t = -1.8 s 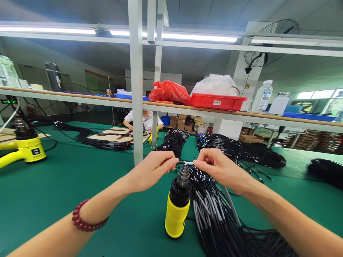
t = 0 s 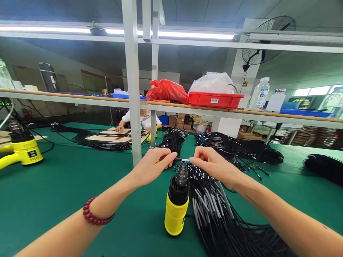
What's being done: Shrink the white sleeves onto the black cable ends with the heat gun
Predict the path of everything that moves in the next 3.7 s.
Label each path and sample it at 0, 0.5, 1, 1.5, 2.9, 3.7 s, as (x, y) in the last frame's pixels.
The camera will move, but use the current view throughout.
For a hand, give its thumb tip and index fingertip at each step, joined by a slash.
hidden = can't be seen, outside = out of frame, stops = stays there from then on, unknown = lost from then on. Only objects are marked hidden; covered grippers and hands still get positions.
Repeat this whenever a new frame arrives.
left hand: (179, 153)/(169, 168) (181, 154)/(170, 166) (178, 154)/(172, 164) (179, 157)/(173, 163) (175, 153)/(168, 164) (176, 153)/(172, 160)
right hand: (189, 159)/(198, 164) (189, 159)/(197, 164) (190, 160)/(192, 166) (190, 161)/(191, 167) (189, 161)/(193, 169) (189, 160)/(193, 167)

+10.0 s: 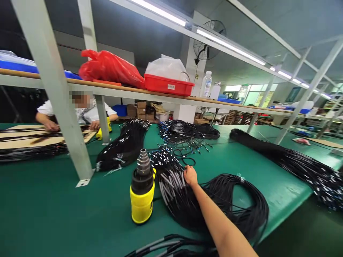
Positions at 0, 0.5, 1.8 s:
right hand: (183, 170)/(185, 168) (186, 166)/(188, 168) outside

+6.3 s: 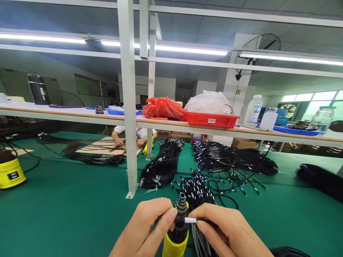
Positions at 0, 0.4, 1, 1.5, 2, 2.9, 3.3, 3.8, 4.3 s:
black cable with white sleeve: (190, 221) (186, 218) (184, 197) (183, 194) (184, 193) (184, 193) (184, 192) (182, 193) (182, 194)
left hand: (171, 212)/(172, 225) (172, 209)/(166, 226) (173, 186)/(163, 207) (175, 187)/(166, 203) (175, 189)/(170, 198) (174, 187)/(170, 201) (174, 188)/(172, 198) (172, 185)/(167, 201) (172, 184)/(164, 203)
right hand: (197, 222)/(193, 232) (193, 214)/(204, 228) (191, 194)/(199, 205) (190, 193)/(197, 200) (191, 192)/(194, 200) (192, 193)/(190, 200) (192, 193)/(192, 200) (191, 192)/(192, 206) (191, 193)/(193, 209)

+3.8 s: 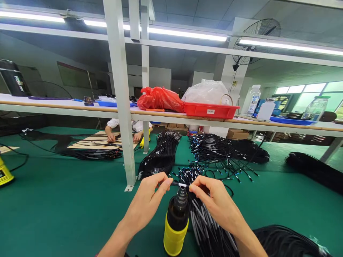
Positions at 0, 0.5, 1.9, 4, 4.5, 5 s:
black cable with white sleeve: hidden hidden hidden (182, 228) (185, 194) (184, 187)
left hand: (172, 178)/(167, 193) (172, 177)/(164, 196) (175, 179)/(169, 191) (174, 231)/(177, 234) (175, 194)/(163, 207) (174, 181)/(167, 196)
right hand: (191, 184)/(192, 197) (191, 184)/(193, 199) (192, 186)/(194, 197) (198, 232)/(203, 248) (192, 191)/(206, 201) (190, 185)/(202, 193)

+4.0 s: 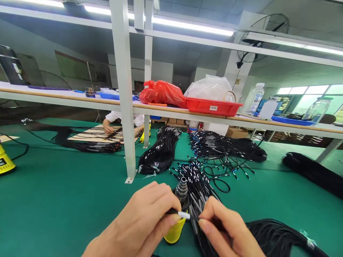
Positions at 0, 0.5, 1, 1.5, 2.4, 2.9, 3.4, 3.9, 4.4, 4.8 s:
black cable with white sleeve: (184, 215) (187, 185) (186, 179) (185, 178) (185, 178) (186, 179) (185, 177) (184, 178) stops
left hand: (176, 217)/(179, 220) (177, 185)/(165, 196) (176, 173)/(169, 187) (176, 175)/(172, 183) (175, 175)/(173, 182) (177, 172)/(167, 190) (177, 173)/(171, 181) (175, 173)/(172, 178) (175, 173)/(170, 182) (173, 169)/(163, 191)
right hand: (198, 219)/(203, 233) (194, 183)/(206, 192) (191, 177)/(203, 185) (191, 177)/(201, 183) (193, 178)/(192, 186) (195, 178)/(194, 187) (193, 178)/(194, 186) (191, 179)/(194, 188) (192, 179)/(195, 189) (192, 178)/(194, 194)

